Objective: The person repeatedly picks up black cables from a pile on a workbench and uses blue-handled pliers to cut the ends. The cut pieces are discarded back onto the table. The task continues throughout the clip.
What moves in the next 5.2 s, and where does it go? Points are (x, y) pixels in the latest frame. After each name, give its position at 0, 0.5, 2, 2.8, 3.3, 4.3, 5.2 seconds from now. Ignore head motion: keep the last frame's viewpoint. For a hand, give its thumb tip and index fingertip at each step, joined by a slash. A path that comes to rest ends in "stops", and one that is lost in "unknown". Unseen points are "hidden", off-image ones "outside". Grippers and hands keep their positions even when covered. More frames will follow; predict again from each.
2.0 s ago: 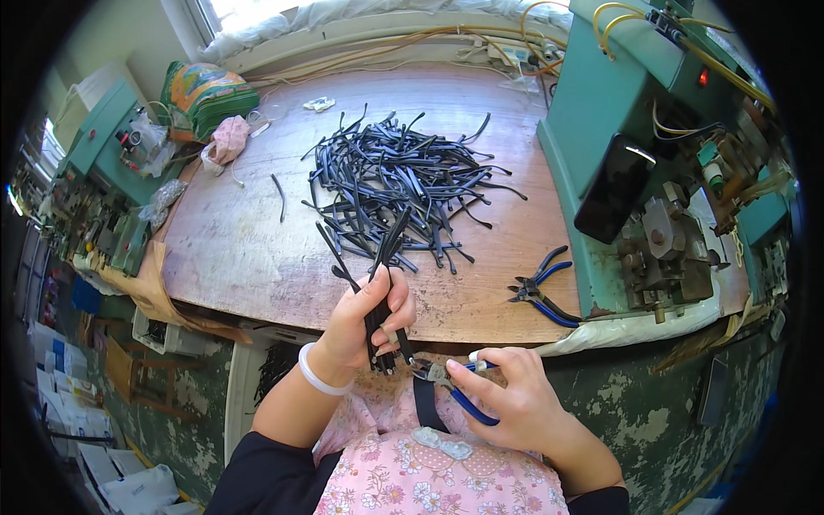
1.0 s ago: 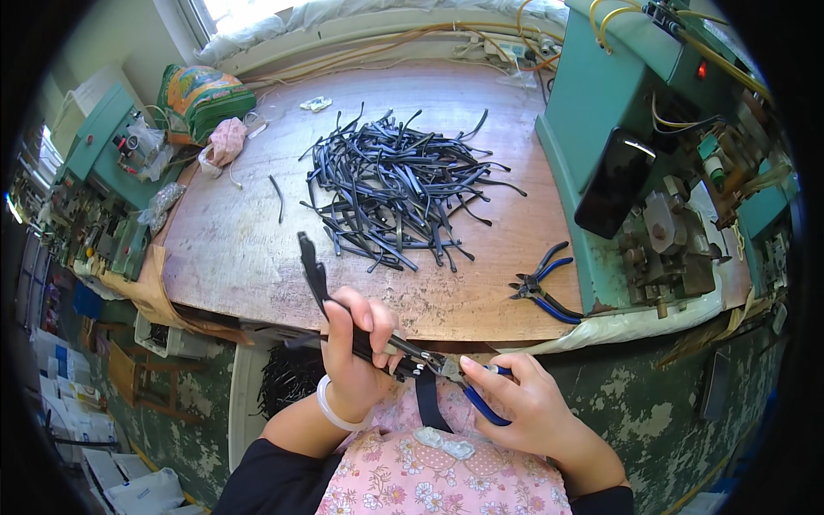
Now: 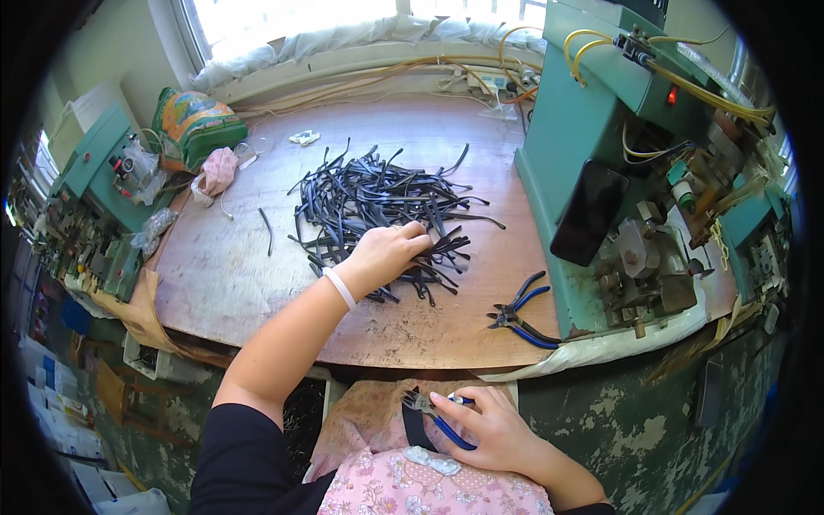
blue-handled cutting pliers: (435, 412) (433, 415) (433, 406) (433, 414) (432, 411) (479, 376) (442, 405)
large bunch of black plastic strips: (415, 254) (394, 233) (329, 375) (353, 340) (332, 355) (357, 281) (326, 371)
left hand: (415, 263)/(423, 244) (413, 234)/(399, 231) (320, 396)/(356, 380) (324, 333)/(367, 366) (321, 362)/(358, 373) (374, 301)/(365, 273) (329, 369)/(351, 379)
right hand: (445, 441)/(432, 399) (443, 447)/(429, 400) (445, 435)/(427, 393) (459, 438)/(435, 406) (451, 438)/(428, 405) (454, 429)/(472, 355) (459, 434)/(437, 396)

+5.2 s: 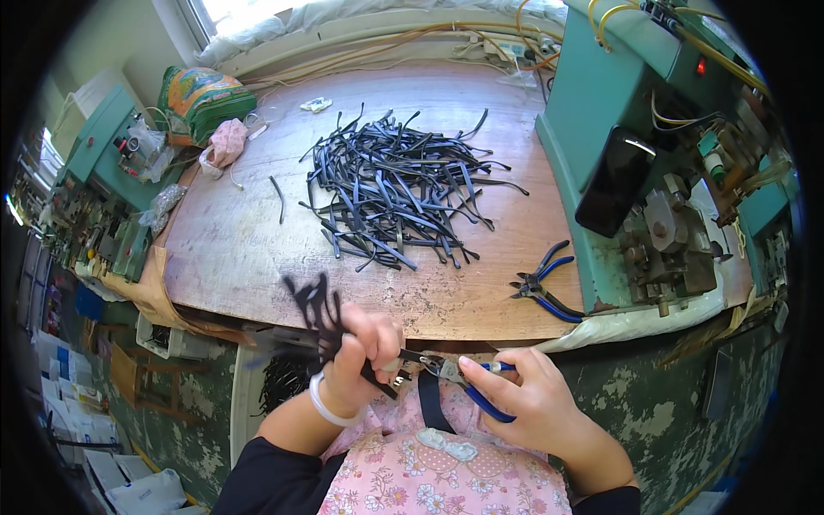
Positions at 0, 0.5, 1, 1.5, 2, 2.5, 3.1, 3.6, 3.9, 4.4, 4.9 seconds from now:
blue-handled cutting pliers: (463, 379) (471, 376) (474, 387) (473, 372) (467, 382) (467, 382) (464, 394) (473, 368) (466, 376) (471, 380) (481, 380)
large bunch of black plastic strips: (341, 341) (357, 317) (425, 224) (383, 277) (372, 315) (329, 389) (433, 234) (388, 274) (395, 289) (335, 381) (416, 238)
left hand: (344, 339)/(368, 350) (347, 295)/(380, 319) (422, 211)/(426, 206) (378, 232)/(394, 274) (361, 293)/(389, 333) (328, 411)/(375, 382) (426, 230)/(435, 223) (401, 242)/(402, 280) (409, 269)/(405, 308) (340, 391)/(373, 375) (443, 229)/(442, 237)
right hand: (480, 410)/(459, 369) (484, 411)/(468, 366) (480, 416)/(472, 371) (482, 401)/(470, 360) (494, 407)/(466, 371) (479, 415)/(462, 369) (472, 422)/(460, 381) (486, 397)/(471, 357) (491, 399)/(465, 362) (487, 411)/(469, 367) (492, 410)/(480, 365)

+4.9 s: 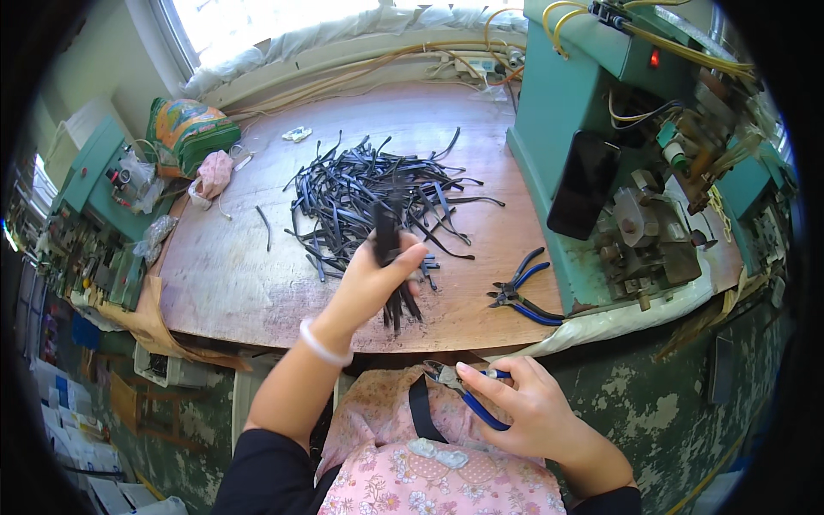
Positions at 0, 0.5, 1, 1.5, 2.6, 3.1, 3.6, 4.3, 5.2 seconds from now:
blue-handled cutting pliers: (461, 386) (462, 384) (449, 385) (455, 384) (459, 384) (448, 385) (456, 382) (460, 392) (477, 364)
large bunch of black plastic strips: (390, 257) (383, 247) (370, 303) (323, 392) (384, 265) (360, 311) (329, 369) (375, 264) (359, 272)
left hand: (414, 248)/(415, 255) (412, 229)/(403, 250) (376, 276)/(380, 317) (328, 405)/(355, 386) (385, 286)/(372, 265) (373, 287)/(370, 328) (337, 368)/(363, 381) (393, 229)/(394, 257) (379, 261)/(379, 268)
right hand: (476, 415)/(457, 372) (479, 413)/(459, 370) (477, 407)/(448, 370) (476, 415)/(450, 372) (476, 415)/(456, 371) (471, 407)/(444, 370) (477, 413)/(449, 371) (473, 420)/(454, 378) (465, 416)/(477, 331)

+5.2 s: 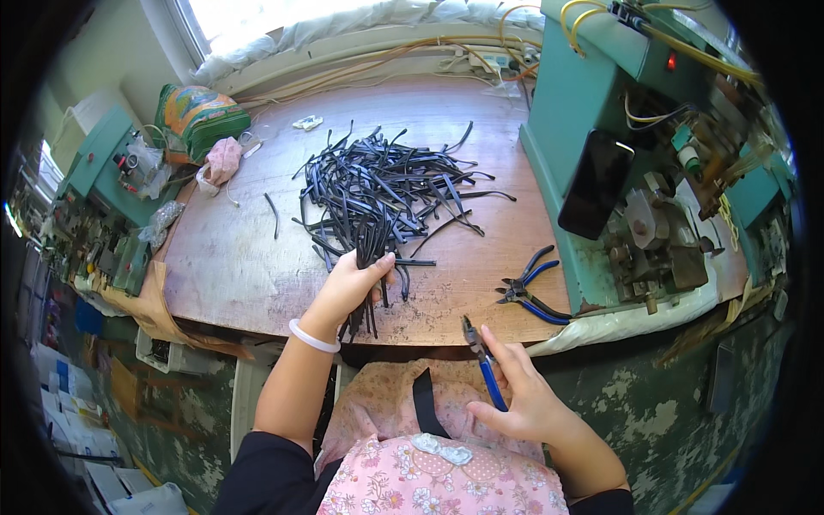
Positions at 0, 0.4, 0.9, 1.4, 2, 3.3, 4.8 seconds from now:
blue-handled cutting pliers: (484, 362) (456, 373) (451, 382) (452, 388) (457, 394) (463, 378) (466, 385)
large bunch of black plastic strips: (369, 264) (362, 297) (341, 329) (322, 366) (375, 246) (329, 345) (358, 210)
left hand: (390, 254)/(390, 261) (373, 274)/(371, 300) (354, 315)/(356, 337) (335, 369)/(349, 374) (378, 245)/(378, 221) (311, 354)/(352, 359) (370, 237)/(366, 231)
right hand: (469, 413)/(485, 329) (462, 403)/(454, 353) (470, 414)/(445, 372) (465, 416)/(444, 373) (465, 419)/(453, 376) (483, 408)/(459, 367) (478, 417)/(464, 369)

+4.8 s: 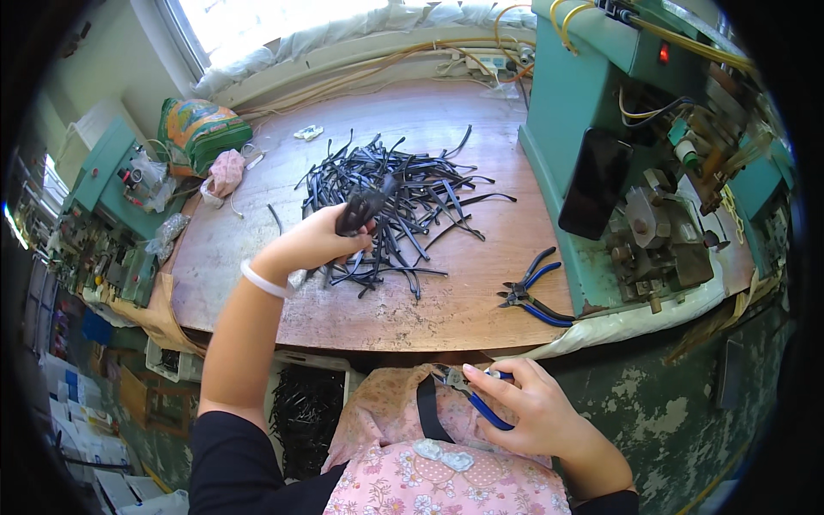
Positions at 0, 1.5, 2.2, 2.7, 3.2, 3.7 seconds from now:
blue-handled cutting pliers: (467, 388) (459, 391) (477, 372) (493, 354) (475, 367) (445, 395)
large bunch of black plastic strips: (358, 216) (336, 345) (358, 260) (342, 271) (360, 312) (360, 324)
left hand: (370, 243)/(367, 237) (331, 317)/(349, 335) (364, 261)/(377, 250) (364, 253)/(368, 264) (365, 278)/(381, 309) (361, 288)/(368, 333)
right hand: (481, 418)/(465, 372) (469, 418)/(452, 373) (475, 407)/(476, 348) (469, 412)/(489, 327) (461, 419)/(471, 339) (469, 416)/(441, 381)

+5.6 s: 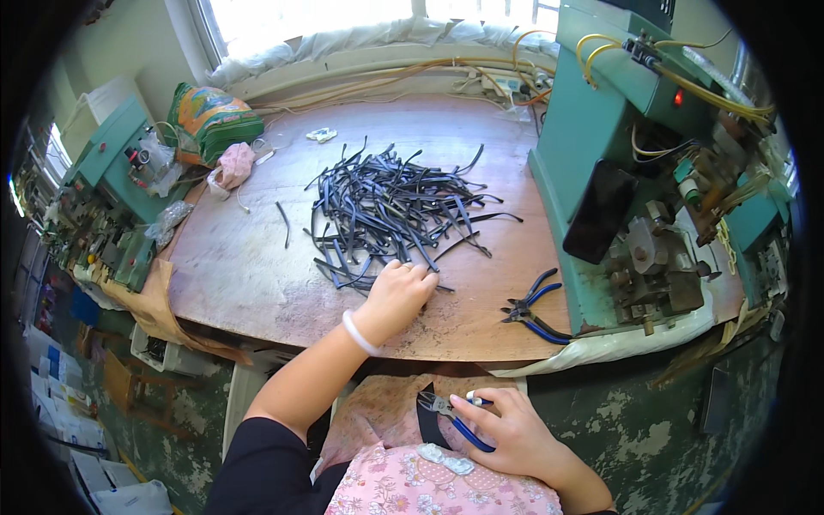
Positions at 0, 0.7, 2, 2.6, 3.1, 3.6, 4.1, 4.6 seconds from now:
blue-handled cutting pliers: (455, 415) (453, 390) (460, 395) (461, 388) (454, 391) (455, 385) (465, 387) (462, 400)
small bunch of black plastic strips: (422, 282) (388, 313) (398, 275) (395, 293) (396, 306) (347, 366) (373, 291) (395, 280)
left hand: (431, 292)/(428, 287) (390, 300)/(389, 344) (405, 281)/(400, 279) (411, 302)/(419, 292) (406, 300)/(400, 347) (360, 354)/(390, 371) (393, 285)/(403, 293) (384, 277)/(394, 273)
right hand: (463, 443)/(453, 403) (461, 418)/(452, 375) (466, 426)/(459, 379) (466, 422)/(462, 374) (473, 417)/(453, 378) (463, 420)/(452, 371) (473, 417)/(465, 373) (469, 427)/(463, 383)

